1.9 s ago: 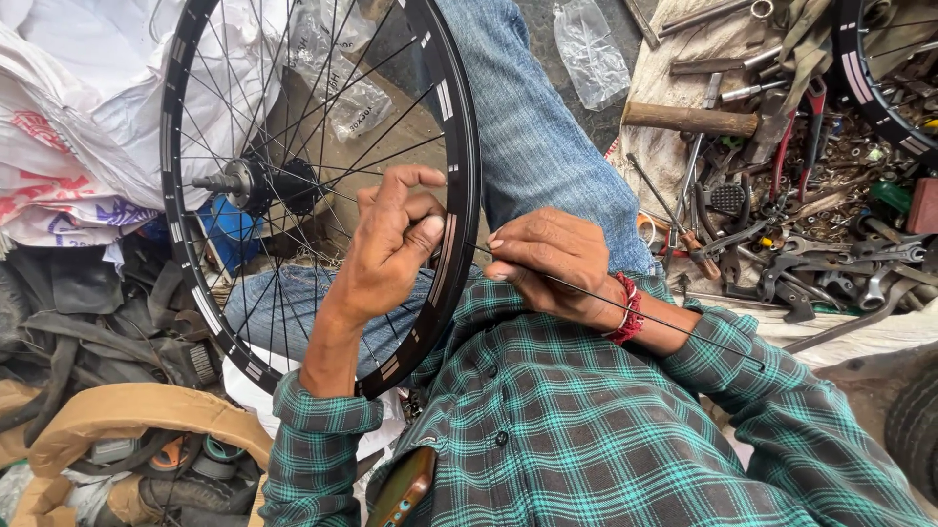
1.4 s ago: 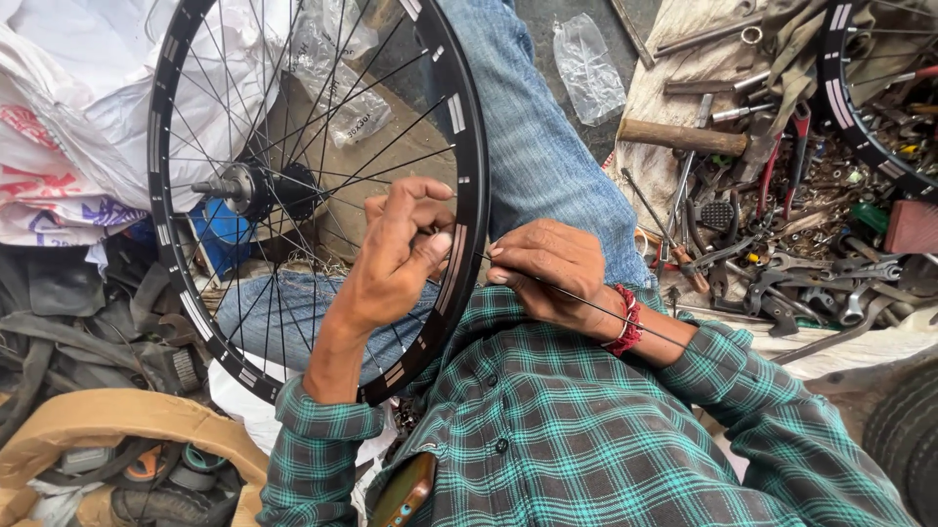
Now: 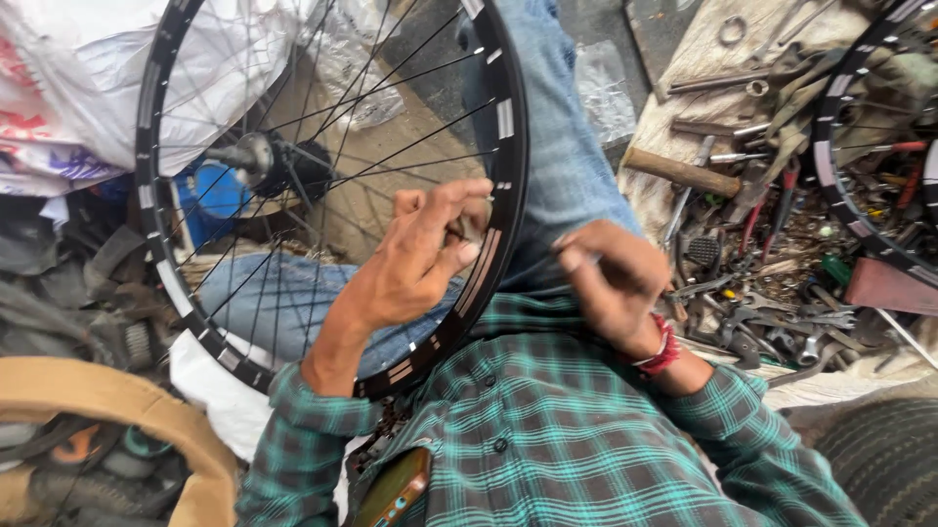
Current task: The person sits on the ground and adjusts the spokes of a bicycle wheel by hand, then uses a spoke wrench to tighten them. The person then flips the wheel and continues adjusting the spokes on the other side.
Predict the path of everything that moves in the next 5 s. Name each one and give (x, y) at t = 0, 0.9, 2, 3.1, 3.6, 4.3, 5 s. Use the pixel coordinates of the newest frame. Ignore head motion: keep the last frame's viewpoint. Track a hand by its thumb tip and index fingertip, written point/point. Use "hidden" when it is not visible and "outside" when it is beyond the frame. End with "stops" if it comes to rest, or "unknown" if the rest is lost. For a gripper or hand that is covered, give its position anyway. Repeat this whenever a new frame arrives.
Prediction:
black spoked bicycle wheel: (311, 168) (268, 172) (245, 163) (268, 189) (261, 189) (269, 180) (270, 182)
loose black spoke: hidden (669, 133) (689, 30) hidden hidden hidden hidden
long clear plastic bag: hidden hidden (622, 53) (689, 73) (667, 33) (667, 47) (661, 40)
left hand: (472, 240)/(484, 189) (466, 245)/(477, 220) (465, 253)/(475, 233) (475, 261)/(487, 245) stops
right hand: (573, 243)/(571, 241) (613, 172)/(617, 168) (667, 100)/(673, 109) (737, 146)/(743, 146) (695, 87)/(709, 79) (730, 114)/(720, 120) (726, 155)/(735, 141)

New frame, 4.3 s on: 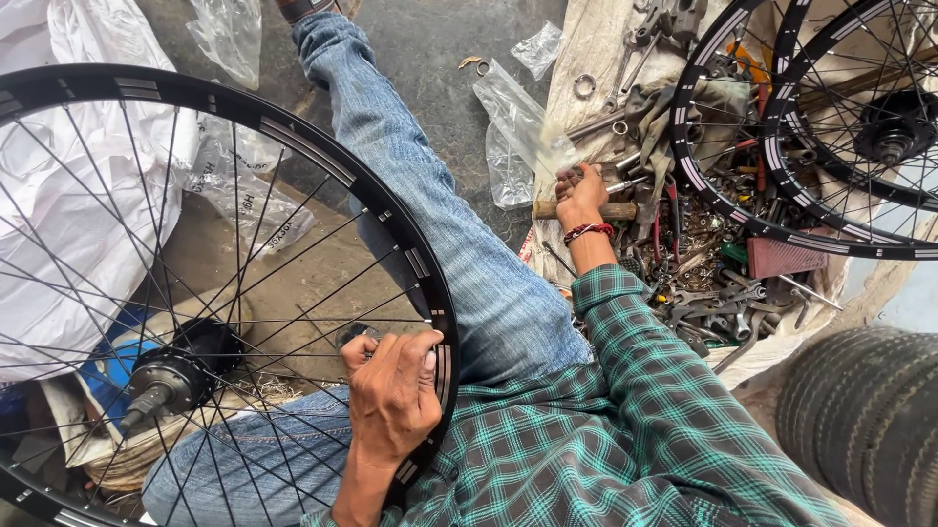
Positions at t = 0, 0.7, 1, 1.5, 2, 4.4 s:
black spoked bicycle wheel: (202, 344) (204, 346) (203, 348) (210, 345) (207, 339) (112, 440)
left hand: (427, 350)/(435, 330) (429, 347)/(434, 329) (429, 346)/(435, 329) (432, 351)/(439, 330) (433, 346)/(435, 323) outside
right hand: (585, 157)/(579, 163) (593, 190)/(596, 177) (601, 189)/(599, 193) (558, 178)/(563, 180) (562, 184)/(567, 172) unknown

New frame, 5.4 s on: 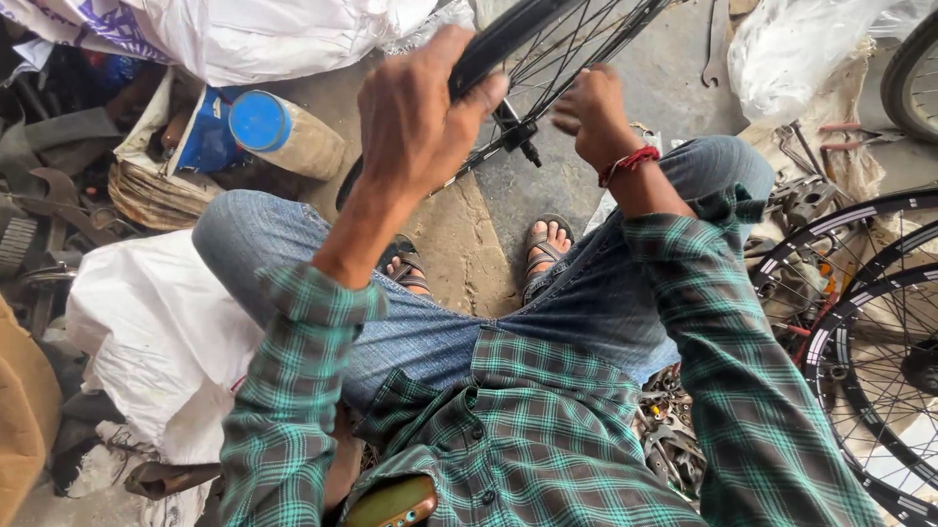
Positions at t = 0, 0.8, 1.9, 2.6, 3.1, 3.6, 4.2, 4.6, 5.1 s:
black spoked bicycle wheel: (513, 95) (553, 51) (542, 62) (519, 63) (510, 42) (521, 51) (540, 43) stops
left hand: (508, 78)/(480, 44) (444, 104)/(452, 63) (443, 82)/(443, 12) (466, 70)/outside (518, 118)/outside (486, 106)/outside (494, 108)/outside (488, 100)/outside (485, 99)/outside
right hand: (586, 66)/(583, 69) (580, 76)/(611, 54) (579, 82)/(568, 99) (559, 94)/(539, 115) (514, 62)/(520, 29) (481, 42)/(488, 24) (484, 40)/(499, 24) (479, 35)/(491, 9) (474, 28)/(480, 9)

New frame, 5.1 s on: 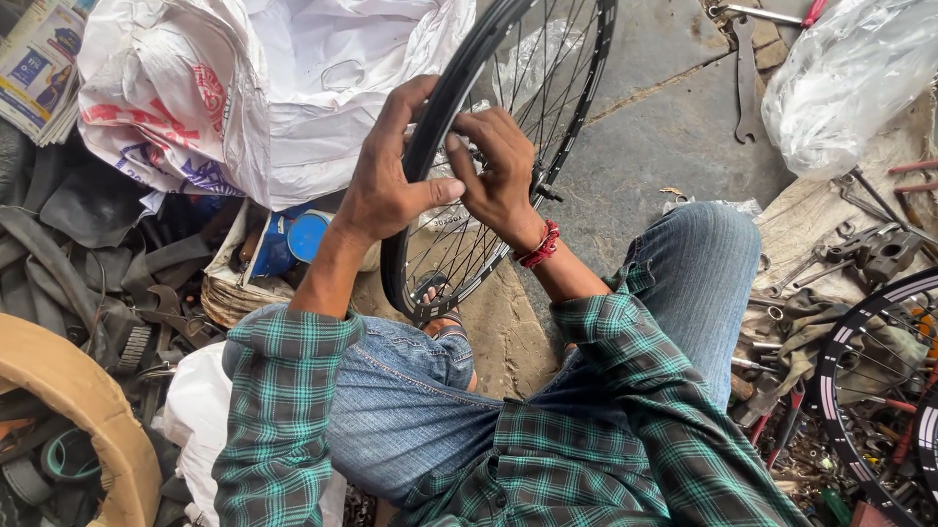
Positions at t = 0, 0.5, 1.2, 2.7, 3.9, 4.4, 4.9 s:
black spoked bicycle wheel: (501, 139) (502, 139) (500, 143) (520, 142) (531, 144) (533, 133) (517, 134)
left hand: (463, 191)/(443, 84) (452, 186)/(430, 81) (458, 199)/(436, 89) (504, 119)/(502, 105) (512, 115)/(519, 113) (490, 93)/(511, 69) (475, 161)/(469, 52)
right hand: (451, 135)/(452, 121) (448, 129)/(441, 128) (441, 140)/(439, 129) (511, 124)/(514, 117) (519, 123)/(521, 120) (516, 123)/(506, 117) (491, 109)/(484, 107)

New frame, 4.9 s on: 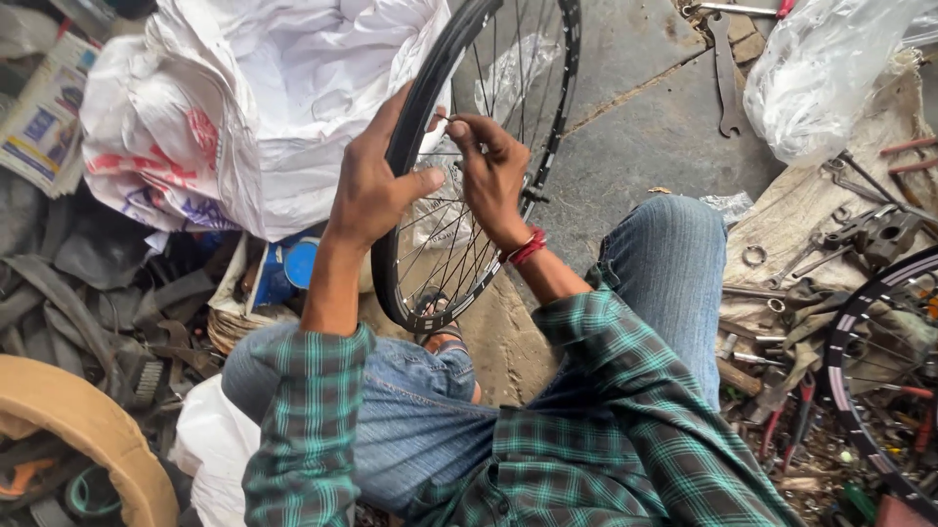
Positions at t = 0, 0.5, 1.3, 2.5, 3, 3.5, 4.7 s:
left hand: (439, 175)/(424, 74) (438, 186)/(415, 91) (434, 201)/(416, 102) (390, 158)/(403, 95) (387, 149)/(406, 116) (398, 153)/(406, 109) (402, 150)/(410, 108)
right hand: (455, 124)/(449, 123) (433, 123)/(426, 123) (428, 139)/(430, 133) (437, 133)/(435, 115) (404, 166)/(400, 145) (405, 168)/(410, 153) (410, 163)/(412, 149)

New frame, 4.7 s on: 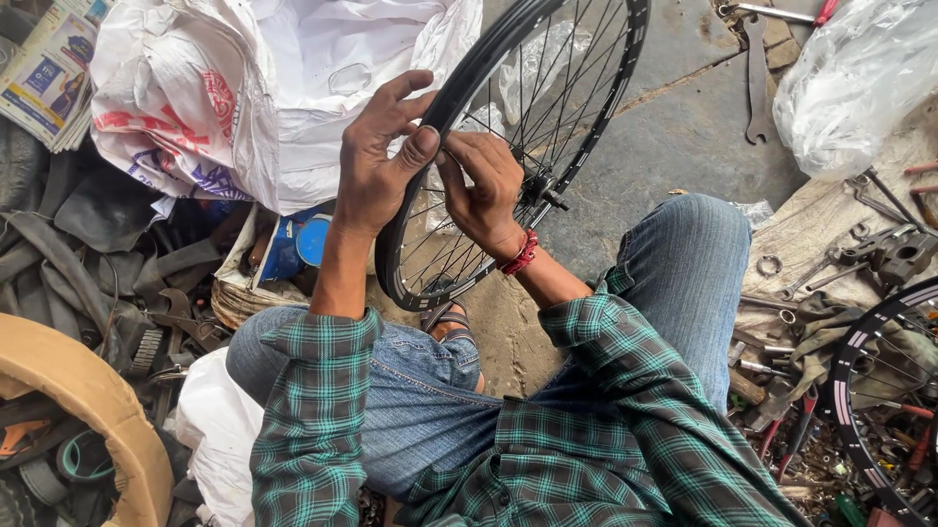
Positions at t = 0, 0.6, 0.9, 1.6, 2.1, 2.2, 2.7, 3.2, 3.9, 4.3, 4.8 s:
right hand: (439, 150)/(442, 137) (442, 150)/(440, 139) (439, 152)/(444, 138) (441, 145)/(459, 146) (444, 149)/(454, 139) (443, 150)/(452, 136) (447, 145)/(449, 138) (446, 151)/(451, 139) (437, 179)/(443, 166) (439, 177)/(427, 158) (423, 178)/(421, 168)

